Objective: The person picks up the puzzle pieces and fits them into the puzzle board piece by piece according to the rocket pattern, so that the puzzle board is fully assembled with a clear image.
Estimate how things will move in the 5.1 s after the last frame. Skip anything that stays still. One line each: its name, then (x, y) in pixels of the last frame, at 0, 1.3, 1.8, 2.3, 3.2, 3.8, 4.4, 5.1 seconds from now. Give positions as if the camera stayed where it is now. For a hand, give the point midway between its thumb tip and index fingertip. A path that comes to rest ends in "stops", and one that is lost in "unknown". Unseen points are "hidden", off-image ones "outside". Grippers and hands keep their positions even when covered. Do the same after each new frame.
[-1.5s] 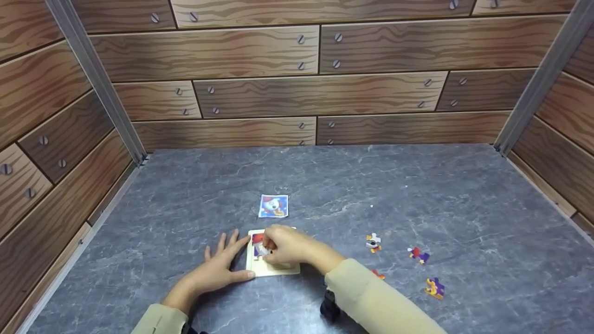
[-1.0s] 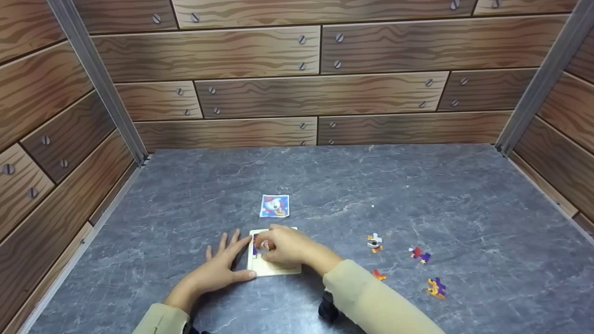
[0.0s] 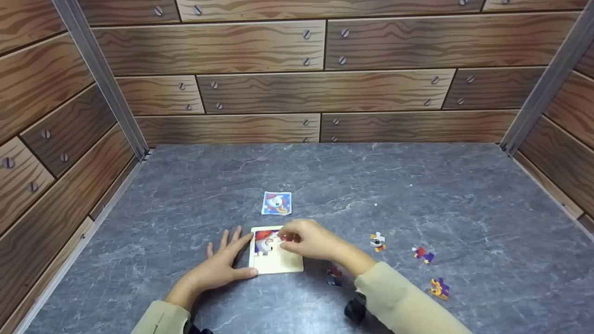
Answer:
white puzzle piece with black nose: (378, 242) (378, 242) (378, 242) (378, 242) (378, 243) (378, 244) (372, 240) (349, 241)
right hand: (289, 244) (358, 232) (379, 237) (387, 243) (387, 248) (388, 248) (383, 246) (361, 246)

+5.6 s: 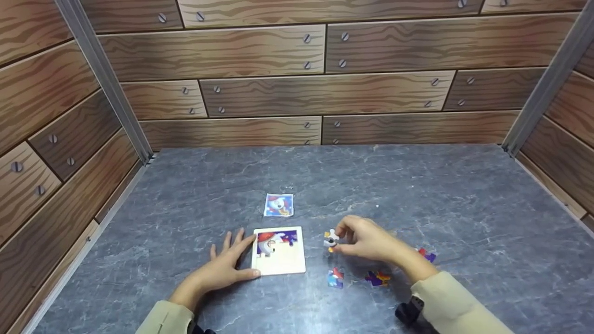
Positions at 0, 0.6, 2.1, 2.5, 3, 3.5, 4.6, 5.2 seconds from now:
white puzzle piece with black nose: (331, 240) (308, 241) (278, 248) stops
right hand: (343, 246) (320, 247) (294, 252) (290, 250) (287, 252) (288, 253) (321, 238) (359, 235)

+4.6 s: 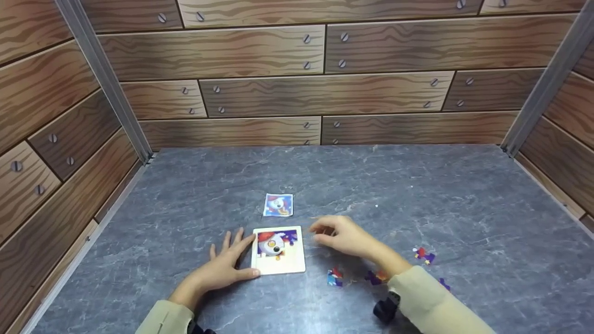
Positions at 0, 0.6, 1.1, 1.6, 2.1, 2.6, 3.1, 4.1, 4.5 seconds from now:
right hand: (320, 238) (358, 235) (397, 235) (424, 244) (430, 260) (429, 260) (430, 261) (430, 260) (427, 257)

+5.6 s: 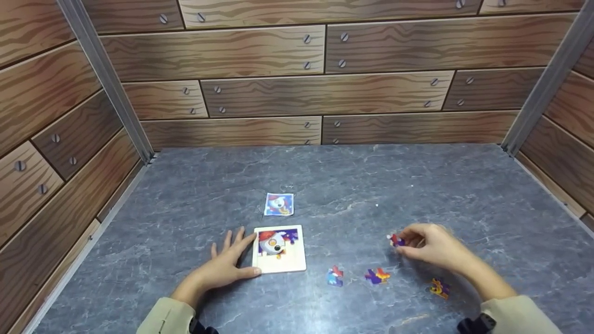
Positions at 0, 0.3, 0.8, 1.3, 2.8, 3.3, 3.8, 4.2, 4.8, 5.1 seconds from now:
red and purple puzzle piece: (397, 240) (382, 241) (358, 242) (330, 244) (293, 246) stops
right hand: (403, 248) (389, 249) (367, 250) (340, 251) (302, 251) (300, 250) (299, 252) (300, 252) (298, 254) (302, 250)

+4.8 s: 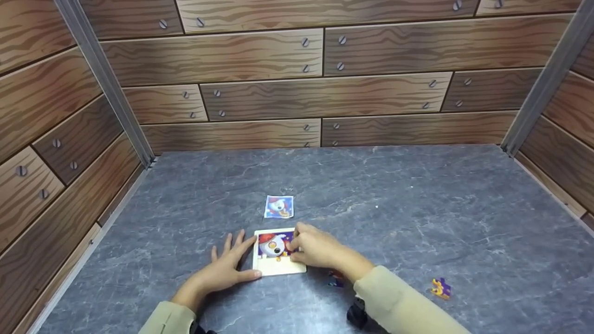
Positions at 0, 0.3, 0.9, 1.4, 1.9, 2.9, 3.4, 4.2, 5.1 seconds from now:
light blue and red puzzle piece: (335, 279) (335, 279) (335, 279) (335, 278) (334, 277) (295, 262) (268, 264) stops
right hand: (298, 256) (303, 253) (338, 266) (345, 283) (346, 281) (309, 268) (285, 268) (276, 264) (278, 259)

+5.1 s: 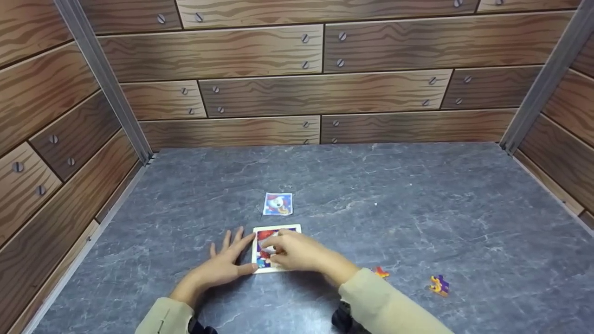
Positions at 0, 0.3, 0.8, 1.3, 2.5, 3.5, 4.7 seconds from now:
purple and orange-red puzzle piece: (381, 273) (381, 273) (381, 273) (377, 275) (374, 273) (335, 255) (277, 260)
right hand: (277, 256) (298, 251) (353, 259) (383, 277) (386, 276) (346, 260) (294, 262)

